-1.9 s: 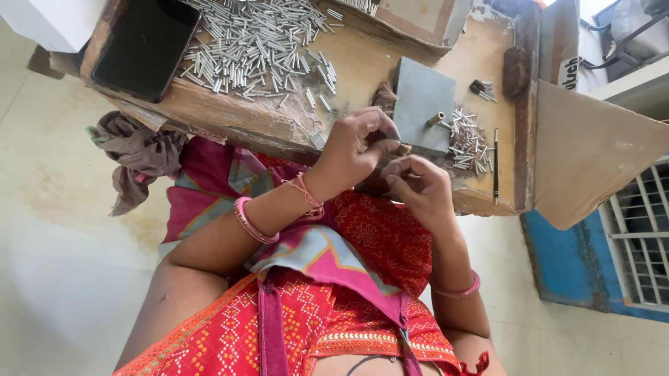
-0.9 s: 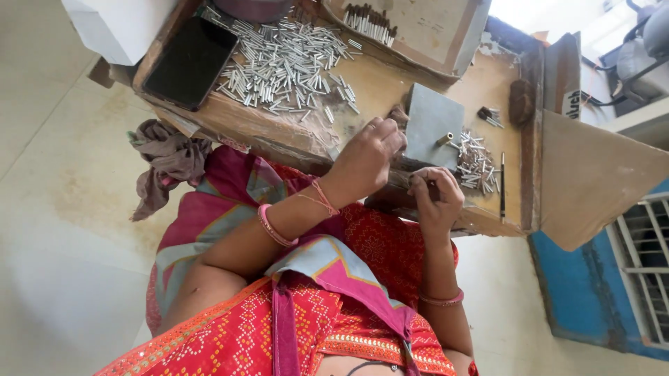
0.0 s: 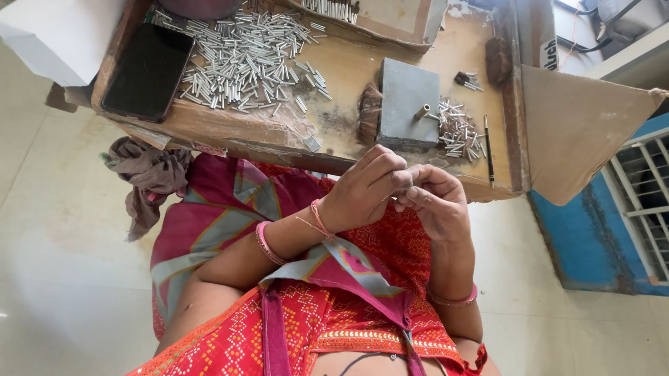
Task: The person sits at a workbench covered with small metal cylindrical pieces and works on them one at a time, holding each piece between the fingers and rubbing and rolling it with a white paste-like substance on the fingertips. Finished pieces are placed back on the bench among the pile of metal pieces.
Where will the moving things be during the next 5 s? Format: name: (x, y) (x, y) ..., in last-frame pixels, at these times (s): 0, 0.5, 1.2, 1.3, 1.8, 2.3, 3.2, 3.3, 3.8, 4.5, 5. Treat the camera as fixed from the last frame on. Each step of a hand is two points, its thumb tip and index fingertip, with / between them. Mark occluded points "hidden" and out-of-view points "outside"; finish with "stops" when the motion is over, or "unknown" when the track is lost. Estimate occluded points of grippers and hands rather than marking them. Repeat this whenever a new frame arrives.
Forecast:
small silver metal tube: (403, 185) (410, 187) (411, 188) (413, 191) (417, 195) (417, 199) (414, 192) (413, 190) (416, 186) (419, 189) (420, 191)
left hand: (399, 189)/(410, 173) (405, 186)/(400, 181) (408, 191)/(401, 187) (407, 194)/(402, 189) (409, 191)/(402, 195) (410, 197)/(403, 198) (412, 195)/(404, 196) (412, 195)/(404, 197) (411, 188)/(405, 191) (415, 190)/(408, 193) (417, 192)/(410, 194)
right hand: (416, 187)/(408, 175) (425, 191)/(426, 186) (417, 195)/(421, 188) (416, 194)/(421, 183) (423, 194)/(429, 186) (417, 202)/(427, 190) (418, 198)/(424, 189) (418, 198)/(421, 190) (419, 191)/(426, 182) (422, 192)/(419, 189) (425, 193)/(423, 190)

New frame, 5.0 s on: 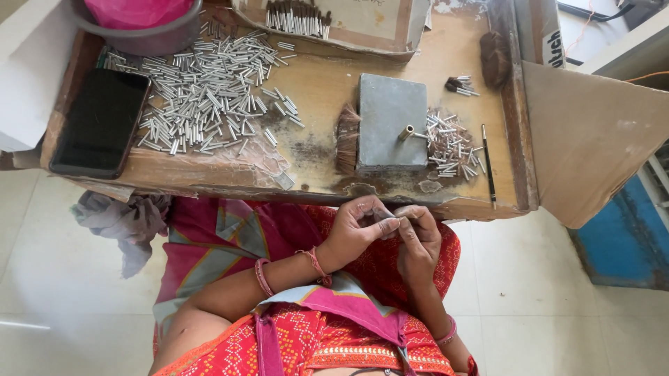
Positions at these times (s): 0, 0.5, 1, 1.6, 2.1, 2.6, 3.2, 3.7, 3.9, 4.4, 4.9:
small silver metal tube: (397, 218) (399, 229) (390, 236) (394, 244) (390, 239) (396, 234) (400, 235) (398, 240) (398, 240) (397, 238) (400, 229)
left hand: (394, 221)/(387, 223) (387, 224)/(383, 224) (388, 242)/(388, 231) (387, 246)/(394, 240) (387, 244)/(391, 239) (392, 233)/(397, 231) (396, 235)/(400, 236) (391, 243)/(392, 241) (392, 243)/(393, 242) (392, 242)/(392, 237) (397, 233)/(398, 231)
right hand: (403, 219)/(401, 216) (413, 229)/(410, 226) (393, 244)/(397, 238) (400, 248)/(396, 241) (389, 247)/(387, 244) (390, 237)/(387, 234) (393, 241)/(394, 239) (397, 248)/(402, 237) (402, 247)/(406, 239) (403, 244)/(404, 238) (406, 232)/(406, 227)

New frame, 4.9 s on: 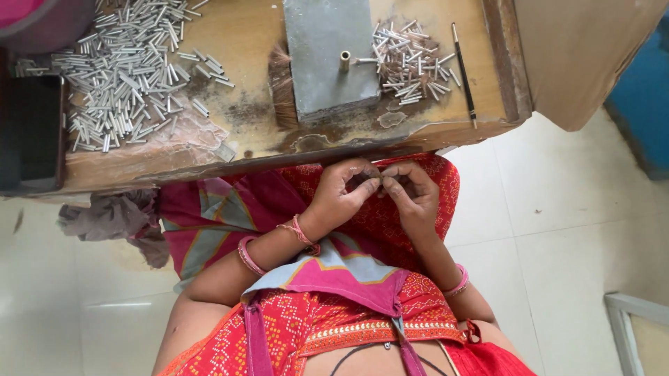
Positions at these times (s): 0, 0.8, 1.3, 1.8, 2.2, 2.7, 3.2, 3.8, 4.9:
small silver metal tube: (380, 178) (386, 185) (382, 187) (378, 187) (377, 183) (348, 181) (288, 190) hidden (322, 187)
left hand: (376, 183)/(377, 181) (381, 193)/(381, 188) (380, 194)/(381, 193) (380, 192)/(379, 193) (374, 194)/(376, 194) (337, 189)/(334, 186) (282, 193)/(276, 189) (288, 170)/(287, 144) (317, 184)/(310, 183)
right hand: (389, 179)/(388, 174) (391, 187)/(393, 184) (387, 189)/(391, 186) (381, 187)/(384, 187) (387, 182)/(386, 180) (363, 180)/(360, 175) (317, 150)/(317, 148) (326, 160)/(319, 140) (325, 185)/(326, 183)

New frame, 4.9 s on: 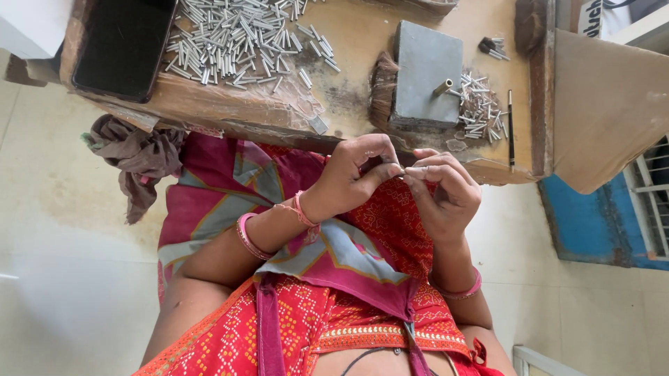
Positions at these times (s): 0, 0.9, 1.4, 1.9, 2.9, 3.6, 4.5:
left hand: (395, 170)/(390, 167) (403, 162)/(395, 167) (389, 62)/(385, 19) (399, 32)/(395, 34) (366, 84)/(365, 77) (338, 84)/(338, 52) (396, 151)/(393, 146)
right hand: (405, 173)/(413, 170) (407, 171)/(414, 168) (450, 110)/(462, 105) (373, 107)/(375, 94) (375, 85)/(377, 79) (383, 137)/(385, 126) (404, 157)/(402, 148)

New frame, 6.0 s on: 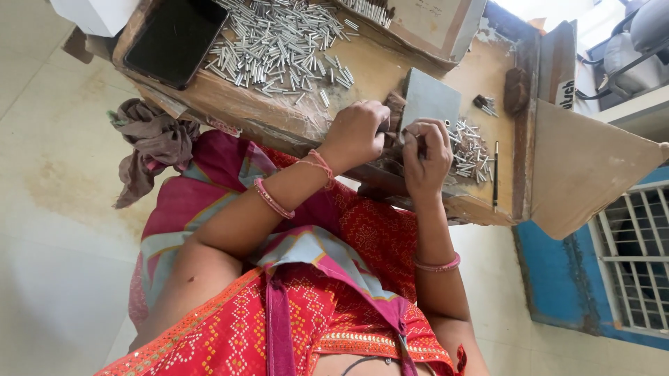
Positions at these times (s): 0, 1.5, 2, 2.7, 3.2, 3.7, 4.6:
small silver metal tube: (324, 97) hidden (404, 171) (403, 186) (404, 194) (402, 196) (415, 213)
left hand: (379, 135)/(379, 128) (326, 112)/(341, 100) (404, 173)/(414, 165) (404, 183)/(411, 183) (407, 197)/(400, 190) (404, 199)/(400, 194) (420, 214)/(410, 211)
right hand: (407, 135)/(409, 132) (409, 170)/(409, 168) (420, 173)/(414, 170) (421, 196)/(422, 189) (423, 197)/(425, 194) (414, 202)/(420, 190) (427, 214)/(435, 212)

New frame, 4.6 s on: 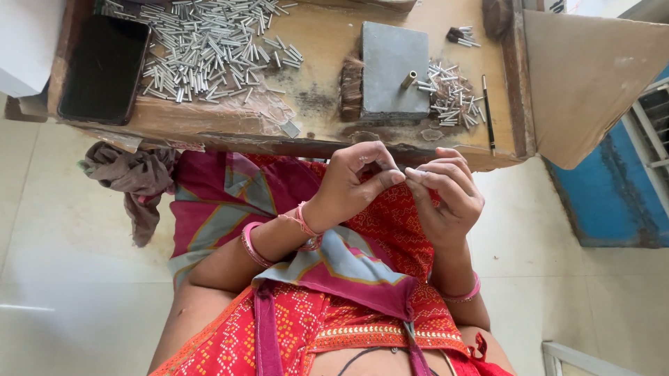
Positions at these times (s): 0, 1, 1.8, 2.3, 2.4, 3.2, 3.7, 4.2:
left hand: (402, 176)/(390, 176) (392, 169)/(382, 176) (400, 158)/(389, 161) (404, 163)/(393, 161) (404, 164)/(393, 162) (408, 171)/(397, 168) stops
right hand: (406, 176)/(413, 171) (401, 174)/(408, 169) (395, 163)/(400, 157) (395, 166)/(397, 160) (394, 168)/(396, 162) (389, 179)/(390, 171) (386, 181)/(388, 173) (406, 178)/(413, 168)

